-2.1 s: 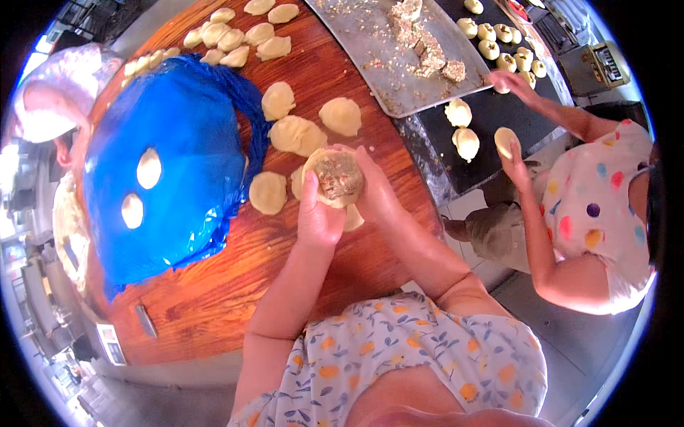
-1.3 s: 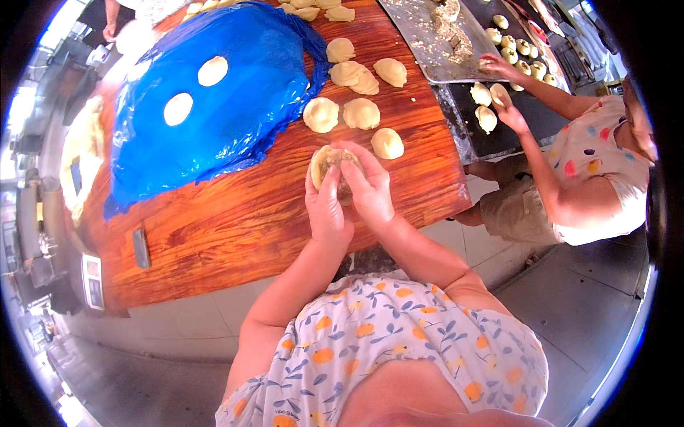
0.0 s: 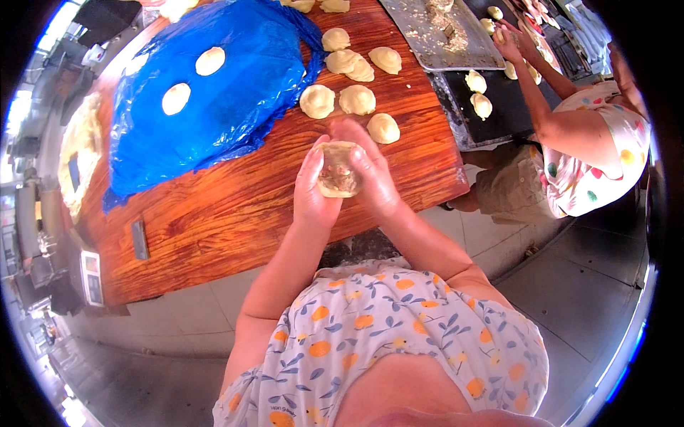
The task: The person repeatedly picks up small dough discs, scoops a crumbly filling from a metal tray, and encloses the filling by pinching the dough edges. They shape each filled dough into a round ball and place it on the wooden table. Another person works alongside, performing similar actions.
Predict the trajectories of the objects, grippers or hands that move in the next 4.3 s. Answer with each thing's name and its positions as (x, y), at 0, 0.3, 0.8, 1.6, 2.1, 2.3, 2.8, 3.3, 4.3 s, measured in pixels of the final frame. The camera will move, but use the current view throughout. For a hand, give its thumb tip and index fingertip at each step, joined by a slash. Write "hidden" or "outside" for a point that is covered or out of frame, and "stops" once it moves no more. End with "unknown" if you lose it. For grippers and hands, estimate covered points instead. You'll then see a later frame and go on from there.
dough bun with crumbly filling: (339, 170) (335, 172) (338, 155) (346, 176) (210, 272) (213, 286) (222, 270) (228, 258) (239, 242)
pale dough disc: hidden hidden hidden (281, 187) (272, 177) (291, 148) (303, 149) (302, 155) (321, 142)
left hand: (325, 156)/(328, 138) (337, 161)/(335, 146) (297, 151)/(309, 131) (337, 163)/(331, 147) (192, 273)/(191, 258) (196, 288)/(194, 275) (205, 272)/(203, 259) (210, 256)/(209, 244) (221, 238)/(220, 226)
right hand: (351, 148)/(346, 124) (341, 156)/(332, 139) (351, 140)/(346, 121) (367, 150)/(352, 135) (279, 185)/(273, 174) (280, 140)/(288, 132) (309, 160)/(301, 131) (313, 171)/(313, 145) (337, 146)/(333, 144)

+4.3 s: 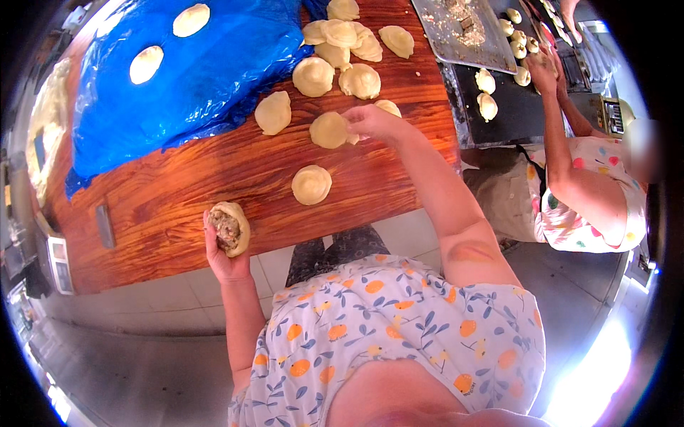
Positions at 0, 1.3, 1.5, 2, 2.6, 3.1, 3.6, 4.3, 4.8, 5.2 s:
dough bun with crumbly filling: (229, 228) (198, 256) (200, 264) (206, 243) (216, 214) (247, 189) (323, 165) (378, 128) (376, 116) (376, 112)
pale dough disc: (329, 129) (327, 113) stops
pale dough disc: (226, 218) (226, 218) (225, 220) (223, 125) stops
pale dough disc: (274, 112) (274, 112) (274, 112) (282, 108) (235, 34) stops
left hand: (210, 227)/(208, 210) (179, 260)/(176, 245) (182, 268)/(178, 254) (185, 247)/(182, 231) (189, 212)/(190, 191) (237, 177)/(225, 153) (300, 131)/(308, 111) (365, 108)/(357, 89) (351, 95)/(354, 79) (359, 95)/(354, 82)
right hand: (343, 129)/(338, 124) (231, 203)/(227, 176) (236, 231)/(225, 210) (270, 112)/(290, 80) (216, 83)/(221, 55) (251, 165)/(240, 146) (329, 124)/(314, 103) (387, 107)/(374, 88) (382, 89)/(365, 78) (387, 104)/(387, 83)

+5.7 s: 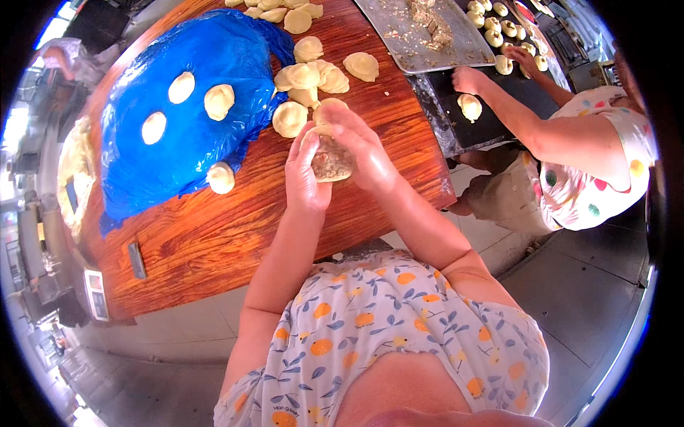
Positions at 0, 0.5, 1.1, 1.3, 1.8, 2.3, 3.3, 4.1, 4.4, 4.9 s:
dough bun with crumbly filling: (330, 156) (332, 153) (329, 177) (330, 180) (328, 170) (326, 174) (327, 191) (325, 188) (329, 186) (315, 191)
left hand: (306, 135)/(313, 123) (324, 142)/(315, 129) (334, 163)/(332, 149) (334, 164)/(331, 147) (302, 152)/(311, 137) (309, 161)/(304, 134) (319, 168)/(322, 148) (313, 172)/(319, 150) (317, 171)/(316, 142) (276, 166)/(315, 153)
right hand: (333, 131)/(325, 114) (334, 145)/(331, 124) (327, 204)/(320, 144) (322, 204)/(320, 146) (318, 194)/(323, 143) (315, 194)/(316, 146) (311, 202)/(310, 155) (311, 201)/(311, 162) (313, 199)/(315, 162) (313, 206)/(304, 167)

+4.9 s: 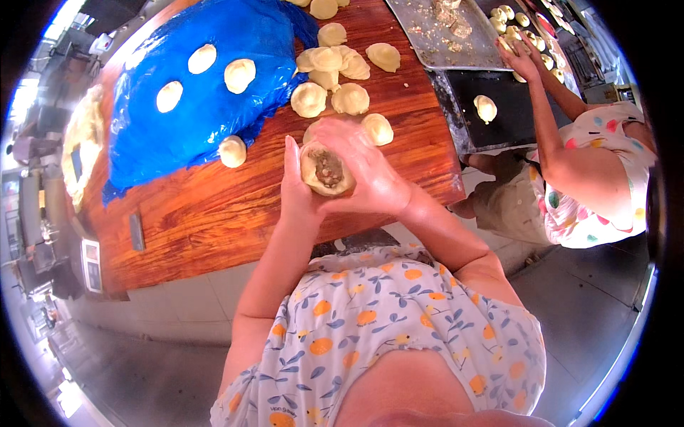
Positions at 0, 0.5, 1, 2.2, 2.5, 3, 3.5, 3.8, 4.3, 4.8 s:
dough bun with crumbly filling: (327, 170) (337, 176) (340, 180) (320, 184) (320, 181) (318, 183) (318, 181) (329, 189) (295, 207) (255, 215)
left hand: (290, 142)/(329, 134) (285, 127)/(338, 124) (291, 133)/(339, 129) (272, 153)/(327, 124) (272, 142)/(330, 115) (267, 153)/(323, 122) (261, 160)/(315, 120) (266, 150)/(321, 116) (259, 154)/(310, 129) (243, 154)/(306, 134)
right hand: (324, 185)/(320, 141) (325, 194)/(324, 152) (326, 193)/(323, 153) (316, 185)/(308, 165) (315, 184)/(308, 162) (319, 188)/(305, 162) (318, 177)/(309, 146) (322, 185)/(310, 162) (301, 197)/(289, 170) (277, 230)/(267, 156)

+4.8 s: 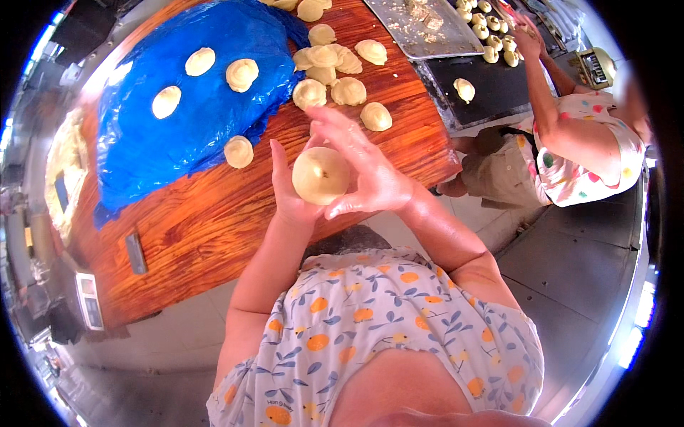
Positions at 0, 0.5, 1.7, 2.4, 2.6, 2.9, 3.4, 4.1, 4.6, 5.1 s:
dough bun with crumbly filling: (322, 176) (331, 175) (495, 67) stops
pale dough disc: (238, 152) (238, 152) (238, 152) (240, 154) (259, 158) (272, 209) (265, 213) (265, 212) (275, 211) (270, 209)
left hand: (268, 141)/(328, 118) (282, 142)/(329, 122) (271, 154)/(265, 155) (242, 150)/(223, 165) (261, 160)/(248, 160) (263, 182)/(245, 177) (305, 187)/(273, 165) (292, 175)/(263, 160) (280, 185)/(252, 170) (257, 213)/(238, 214)
right hand: (321, 206)/(311, 130) (331, 160)/(320, 149) (504, 72)/(501, 74) (427, 129)/(422, 120) (412, 136)/(406, 130) (384, 147)/(378, 140) (361, 147)/(354, 141) (360, 152)/(355, 147) (381, 148)/(375, 145) (356, 170)/(349, 166)

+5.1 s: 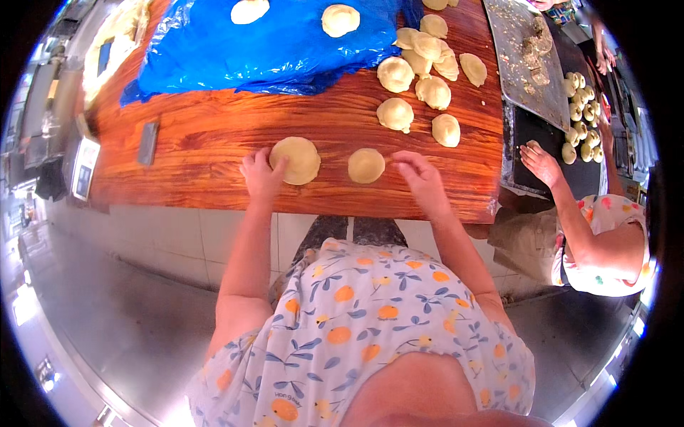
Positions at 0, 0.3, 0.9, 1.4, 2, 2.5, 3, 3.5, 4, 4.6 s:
pale dough disc: (295, 160) (297, 160) (284, 165) (296, 161) (331, 140) (371, 96) (393, 112) (411, 103) (467, 64) (488, 61)
lump of crumbly brown filling: (532, 61) (532, 61) (532, 61) (532, 61) (532, 61) (532, 61) (531, 54) (516, 50) (510, 44) (488, 59)
left hand: (281, 157)/(262, 150) (282, 154)/(270, 152) (255, 170)/(256, 164) (287, 162)/(277, 160) (337, 144)/(337, 129) (356, 92)/(367, 83) (398, 101)/(392, 96) (418, 92)/(412, 88) (450, 45)/(459, 51) (465, 37)/(484, 48)
right hand: (398, 166)/(393, 159) (321, 173)/(317, 162) (266, 176)/(261, 140) (321, 132)/(312, 136) (348, 132)/(342, 119) (425, 106)/(419, 94) (522, 61)/(537, 58) (513, 57)/(512, 42) (507, 55)/(506, 36) (511, 50)/(507, 37)

